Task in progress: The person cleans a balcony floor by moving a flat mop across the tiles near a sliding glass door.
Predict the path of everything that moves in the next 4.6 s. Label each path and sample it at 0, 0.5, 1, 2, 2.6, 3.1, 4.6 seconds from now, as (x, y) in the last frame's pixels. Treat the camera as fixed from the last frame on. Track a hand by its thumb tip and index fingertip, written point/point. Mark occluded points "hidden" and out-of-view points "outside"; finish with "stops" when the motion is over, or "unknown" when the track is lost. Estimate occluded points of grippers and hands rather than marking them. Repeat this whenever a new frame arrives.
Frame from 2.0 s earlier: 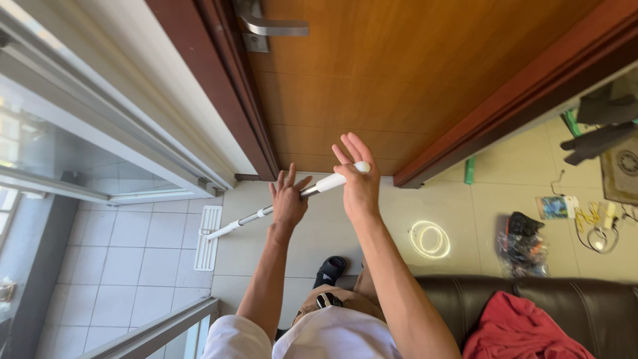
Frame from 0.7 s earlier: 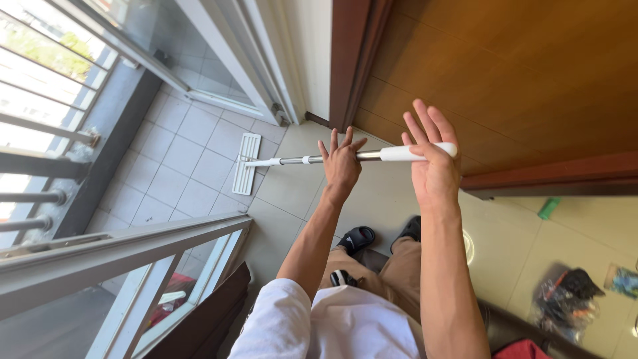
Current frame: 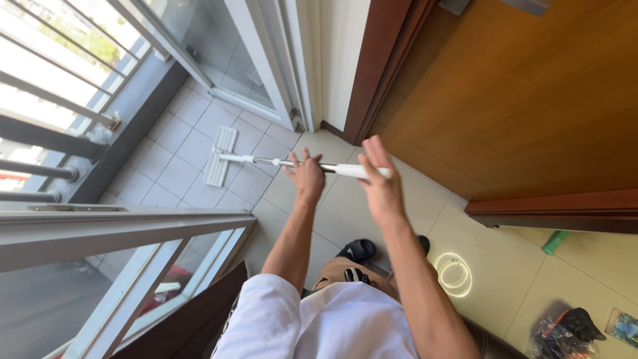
white flat mop with metal pole: (275, 163) (331, 153) (265, 157) (210, 158) (165, 167) (165, 164) (177, 163)
left hand: (313, 167)/(319, 155) (382, 157)/(397, 140) (309, 163)/(318, 143) (276, 149)/(276, 134) (236, 156)/(224, 142) (227, 147)/(226, 146) (244, 139)/(240, 132)
right hand: (365, 158)/(377, 140) (458, 129)/(492, 94) (347, 141)/(364, 116) (243, 142)/(259, 122) (186, 185)/(192, 159) (184, 180)/(190, 158) (185, 161)/(183, 147)

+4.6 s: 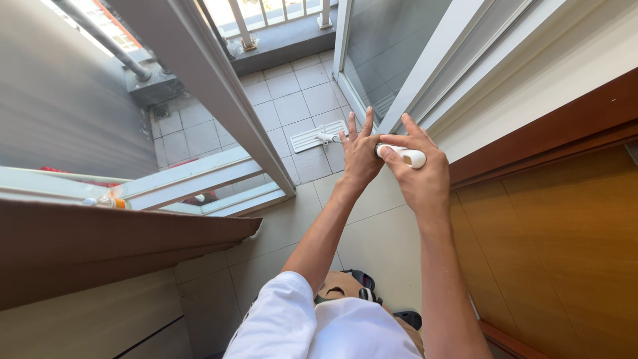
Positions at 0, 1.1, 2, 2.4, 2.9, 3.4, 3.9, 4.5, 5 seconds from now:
white flat mop with metal pole: (337, 138) (331, 134) (310, 130) (313, 121) (333, 132) (344, 123) (359, 137) (413, 174) (437, 187)
left hand: (389, 150)/(389, 141) (367, 153)/(365, 151) (353, 149)/(357, 141) (347, 146)/(343, 138) (382, 149)/(384, 138) (382, 143)/(379, 135) (402, 156)/(398, 150) (452, 175)/(453, 167) (463, 192)/(457, 182)
right hand: (379, 152)/(383, 139) (358, 159)/(364, 149) (341, 152)/(348, 137) (329, 162)/(335, 153) (378, 149)/(383, 133) (377, 156)/(383, 145) (402, 164)/(404, 155) (490, 193)/(486, 180) (510, 230)/(508, 217)

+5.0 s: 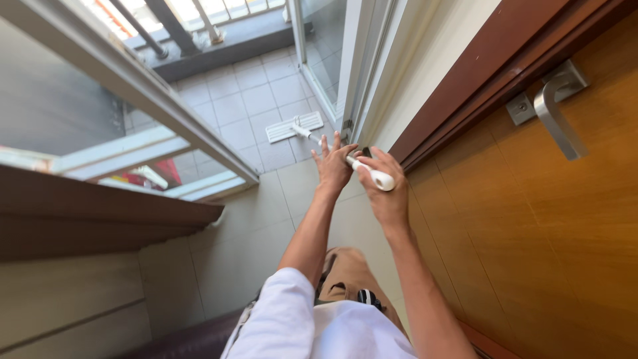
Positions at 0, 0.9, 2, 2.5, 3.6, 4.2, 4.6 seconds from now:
white flat mop with metal pole: (319, 141) (302, 110) (342, 190) (334, 194) (242, 104) (270, 168) (320, 201)
left hand: (360, 153)/(357, 144) (352, 112)/(351, 110) (371, 191)/(370, 186) (363, 198)/(361, 187) (283, 124)/(279, 126) (319, 166)/(316, 170) (366, 192)/(361, 194)
right hand: (360, 169)/(360, 158) (351, 107)/(347, 100) (390, 227)/(394, 211) (388, 231)/(386, 218) (257, 136)/(261, 130) (308, 191)/(309, 182) (368, 238)/(362, 230)

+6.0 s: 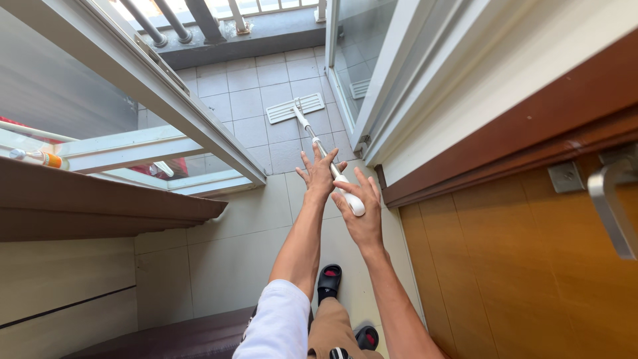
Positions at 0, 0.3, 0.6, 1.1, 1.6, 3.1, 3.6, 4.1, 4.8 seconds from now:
white flat mop with metal pole: (315, 140) (334, 167) (366, 218) (377, 235) (355, 140) (378, 270) (360, 210) (327, 147) (323, 206)
left hand: (344, 168)/(338, 152) (361, 189)/(355, 173) (393, 231)/(386, 212) (402, 245)/(396, 231) (381, 162)/(377, 153) (408, 266)/(406, 258) (384, 220)/(389, 216) (357, 168)/(355, 163) (365, 217)/(357, 203)
right hand: (332, 197)/(335, 184) (356, 231)/(359, 217) (401, 289)/(404, 277) (417, 313)/(418, 298) (388, 189)/(388, 177) (430, 352)/(433, 337) (401, 276)/(404, 267) (350, 201)/(356, 190) (348, 272)/(359, 258)

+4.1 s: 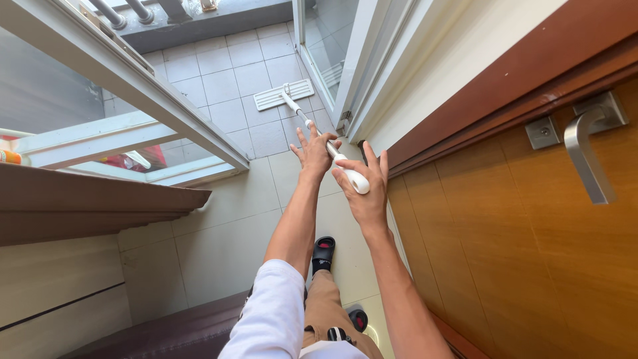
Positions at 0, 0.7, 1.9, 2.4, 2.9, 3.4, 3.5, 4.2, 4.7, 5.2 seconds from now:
white flat mop with metal pole: (308, 123) (308, 182) (292, 137) (285, 122) (308, 192) (335, 243) (336, 243) (291, 144) (286, 131) (307, 197)
left hand: (340, 143)/(338, 139) (352, 191)/(342, 178) (340, 142)/(333, 143) (331, 140)/(323, 141) (350, 203)/(339, 193) (378, 238)/(373, 225) (379, 234)/(374, 222) (338, 155)/(340, 146) (325, 156)/(323, 144) (345, 202)/(339, 193)
right hand: (335, 173)/(340, 163) (337, 241)/(346, 227) (319, 161)/(324, 160) (302, 160)/(310, 153) (330, 249)/(337, 234) (380, 297)/(383, 283) (384, 297)/(387, 284) (324, 173)/(324, 166) (304, 178)/(310, 166) (328, 262)/(335, 239)

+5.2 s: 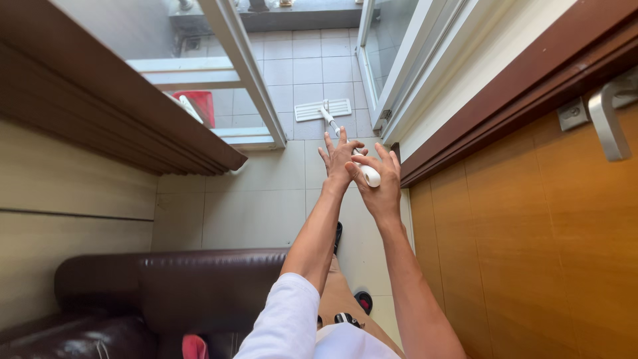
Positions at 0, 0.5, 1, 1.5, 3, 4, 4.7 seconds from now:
white flat mop with metal pole: (337, 130) (346, 161) (330, 113) (315, 80) (381, 151) (356, 110) (380, 195)
left hand: (367, 154)/(363, 147) (373, 176)/(376, 167) (359, 136)/(362, 131) (341, 114)/(345, 109) (413, 174)/(415, 169) (377, 144)/(376, 142) (406, 217)/(401, 213)
right hand: (345, 166)/(354, 157) (370, 196)/(376, 184) (351, 131)/(355, 131) (326, 105)/(333, 101) (413, 200)/(418, 191) (359, 157)/(367, 150) (400, 255)/(405, 246)

